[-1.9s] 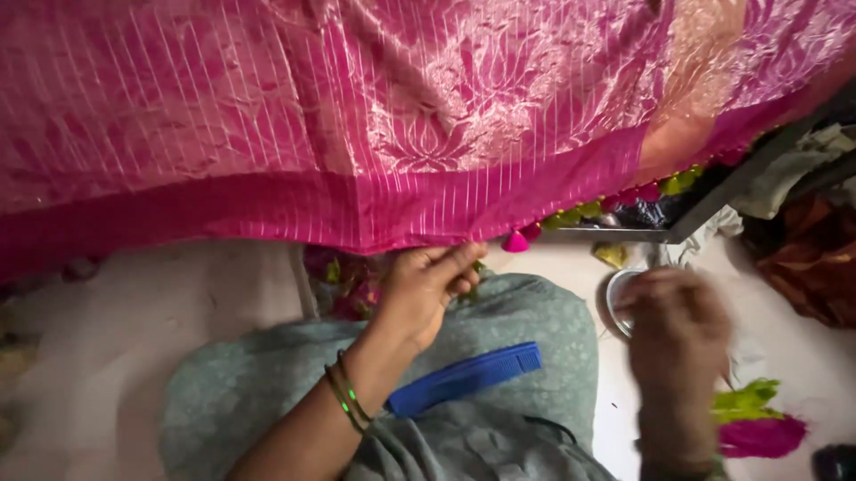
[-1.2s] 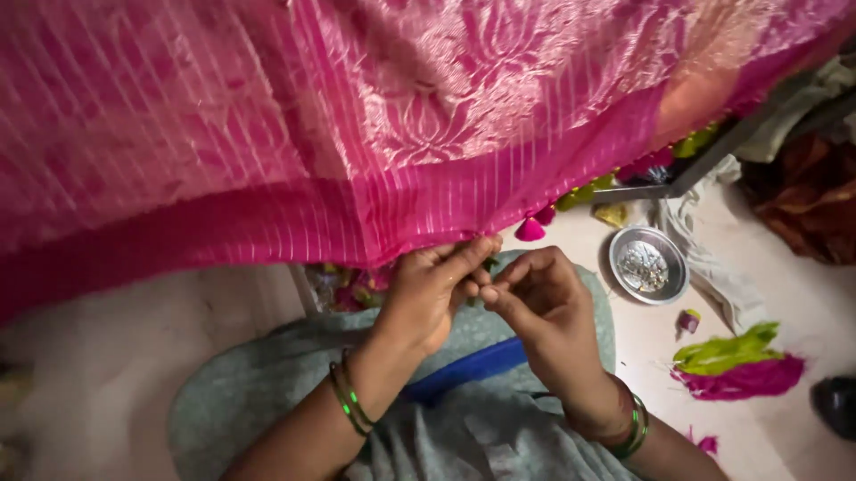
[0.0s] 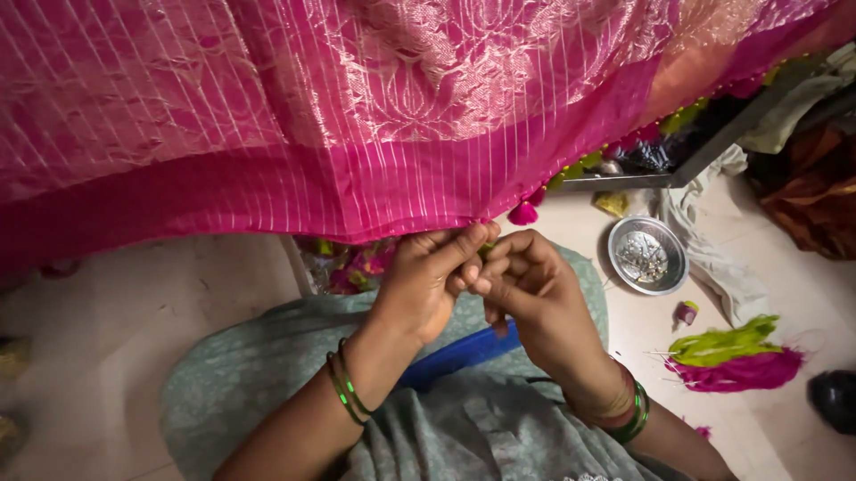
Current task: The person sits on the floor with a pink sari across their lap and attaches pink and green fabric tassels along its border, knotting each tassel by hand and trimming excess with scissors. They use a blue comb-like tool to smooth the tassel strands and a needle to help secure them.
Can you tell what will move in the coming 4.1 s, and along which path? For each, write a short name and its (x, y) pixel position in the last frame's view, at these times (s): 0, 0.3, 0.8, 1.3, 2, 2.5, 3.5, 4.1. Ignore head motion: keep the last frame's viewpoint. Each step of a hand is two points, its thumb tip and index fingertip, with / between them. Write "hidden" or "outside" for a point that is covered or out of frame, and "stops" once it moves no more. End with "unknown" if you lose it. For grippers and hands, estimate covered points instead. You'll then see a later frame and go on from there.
pink sari: (381, 107) (388, 102) (390, 105) (394, 83) (374, 75) (400, 88) (408, 70) (394, 81)
green tassel: (487, 250) (481, 253) (462, 259) hidden hidden hidden hidden (462, 232)
left hand: (473, 229)/(492, 233) (465, 226)/(483, 231) (473, 232)/(463, 252) (462, 239)/(459, 231) (455, 231)/(457, 228) (453, 243)/(450, 242) (456, 239)/(445, 229) (460, 240)/(453, 232)
right hand: (486, 279)/(490, 262) (503, 305)/(514, 270) (502, 301)/(495, 285) (466, 230)/(454, 219) (469, 243)/(464, 214) (466, 231)/(439, 221) (457, 218)/(448, 207) (479, 219)/(475, 224)

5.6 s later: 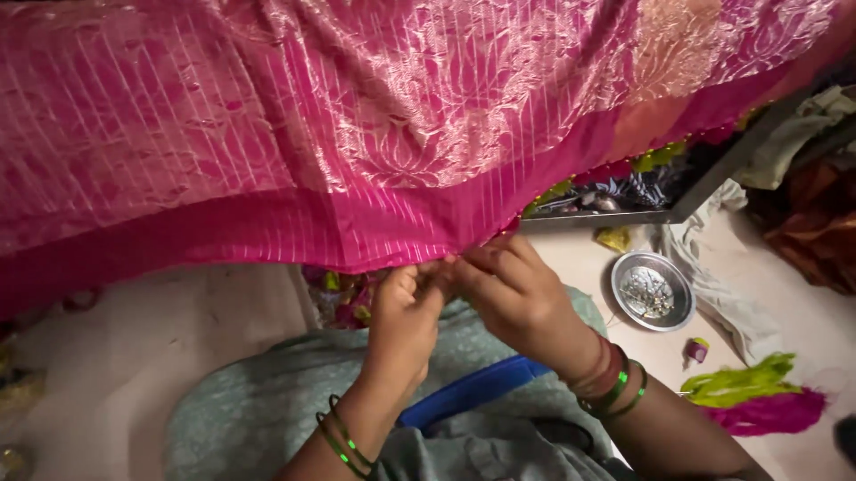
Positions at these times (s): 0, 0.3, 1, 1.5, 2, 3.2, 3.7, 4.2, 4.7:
pink sari: (381, 134) (379, 130) (373, 126) (381, 132) (396, 124) (391, 130) (391, 130) (385, 113) (391, 116)
green tassel: hidden hidden (458, 268) (473, 282) (478, 242) (482, 269) (487, 262) (476, 282) (489, 267)
left hand: (452, 271)/(453, 265) (455, 275)/(454, 266) (475, 307)/(465, 298) (448, 274)/(459, 255) (481, 251)/(474, 249) (478, 278)/(472, 269) (487, 282)/(484, 274) (458, 258)/(453, 259) (476, 279)/(467, 274)
right hand: (472, 285)/(455, 263) (483, 270)/(473, 252) (483, 278)/(481, 276) (502, 271)/(500, 260) (515, 281)/(502, 265) (505, 273)/(502, 259) (505, 284)/(503, 270) (521, 269)/(526, 269) outside/(573, 457)

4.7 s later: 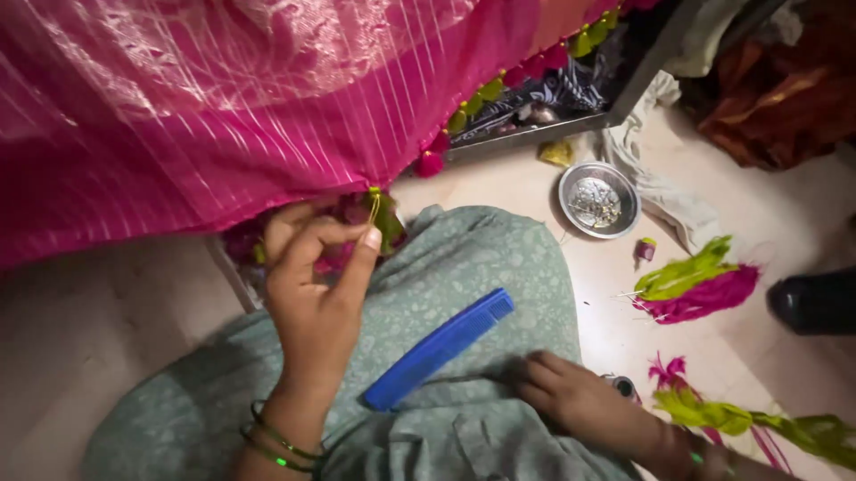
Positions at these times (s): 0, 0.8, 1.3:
green tassel: (384, 219) (365, 201) (348, 203)
black-handled scissors: hidden (540, 376) (510, 273)
left hand: (371, 235)/(360, 232) (361, 206)/(354, 207) (332, 219)/(326, 224)
right hand: (544, 410)/(518, 388) (578, 412)/(561, 399) (569, 331)/(555, 314)

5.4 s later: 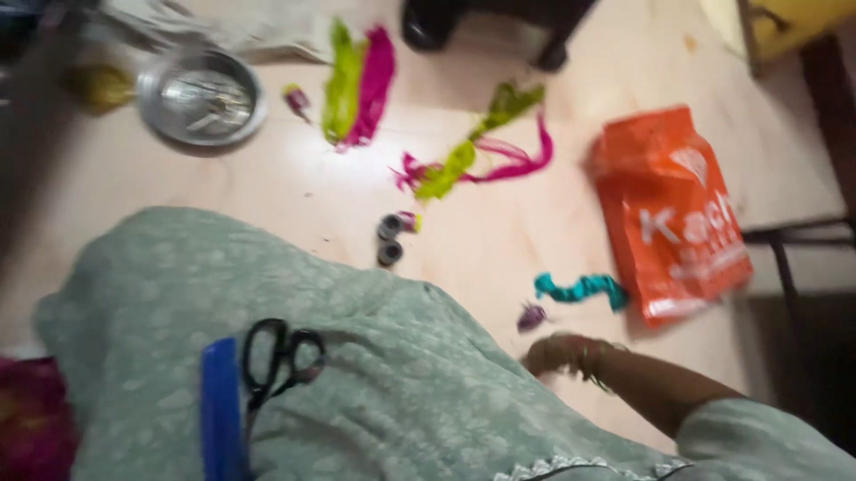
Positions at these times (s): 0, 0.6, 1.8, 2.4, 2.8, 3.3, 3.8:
left hand: (31, 463)/(51, 447) outside outside unknown
right hand: (527, 359)/(530, 354) outside outside outside outside outside outside

